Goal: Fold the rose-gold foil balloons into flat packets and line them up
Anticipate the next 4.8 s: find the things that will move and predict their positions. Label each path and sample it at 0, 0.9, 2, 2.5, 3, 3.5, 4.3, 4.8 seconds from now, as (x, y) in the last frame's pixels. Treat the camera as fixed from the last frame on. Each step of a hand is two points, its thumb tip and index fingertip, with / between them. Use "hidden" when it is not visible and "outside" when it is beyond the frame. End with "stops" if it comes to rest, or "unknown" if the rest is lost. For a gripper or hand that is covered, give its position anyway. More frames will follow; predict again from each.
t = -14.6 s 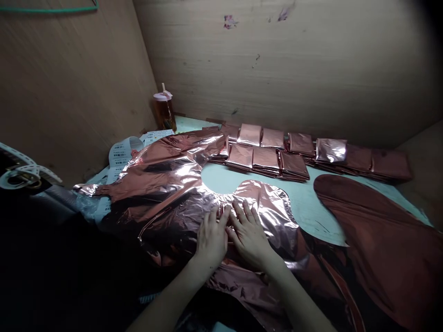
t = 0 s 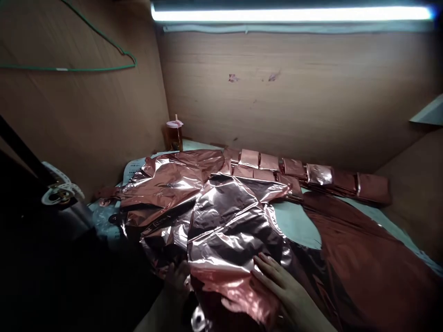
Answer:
rose-gold foil balloon: (232, 240) (238, 233) (248, 238) (249, 227) (250, 232) (251, 231) (248, 224) (249, 227)
left hand: (198, 314)/(202, 285) (239, 256)/(248, 240) (214, 228)/(212, 223) (239, 243)/(245, 227) (239, 245)/(241, 228) (229, 227)/(227, 223) (235, 223)/(239, 214) (248, 255)/(252, 235)
right hand: (266, 294)/(251, 271) (273, 250)/(271, 247) (266, 236)/(272, 248) (248, 264)/(247, 242) (247, 209)/(244, 204) (284, 226)/(279, 214) (267, 222)/(264, 217) (249, 205)/(245, 201)

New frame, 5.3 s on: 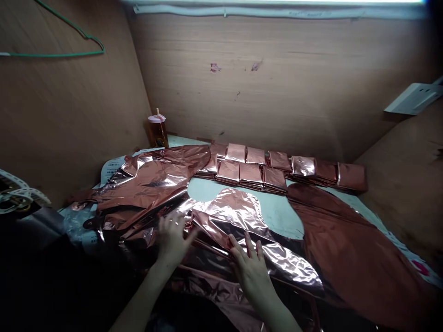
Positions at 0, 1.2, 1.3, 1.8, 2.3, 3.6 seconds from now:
rose-gold foil balloon: (232, 244) (216, 264) (217, 268) (215, 274) (217, 266) (213, 239)
left hand: (203, 228)/(197, 223) (219, 214)/(227, 207) (220, 217)/(226, 207) (215, 244)/(219, 245) (209, 284)/(218, 277) (197, 248)/(201, 251)
right hand: (235, 261)/(227, 250) (207, 251)/(200, 232) (210, 268)/(199, 246) (241, 287)/(219, 272) (234, 285)/(222, 272) (230, 254)/(221, 249)

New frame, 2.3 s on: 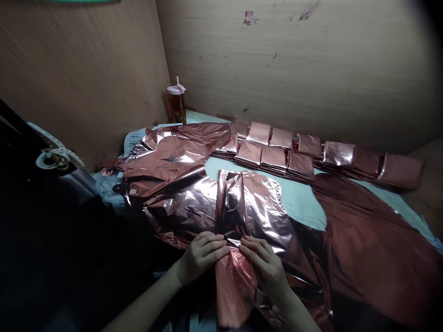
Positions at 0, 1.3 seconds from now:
rose-gold foil balloon: (233, 242) (230, 217)
left hand: (223, 255)/(232, 251) (212, 222)/(216, 226)
right hand: (248, 260)/(238, 247) (247, 233)/(237, 227)

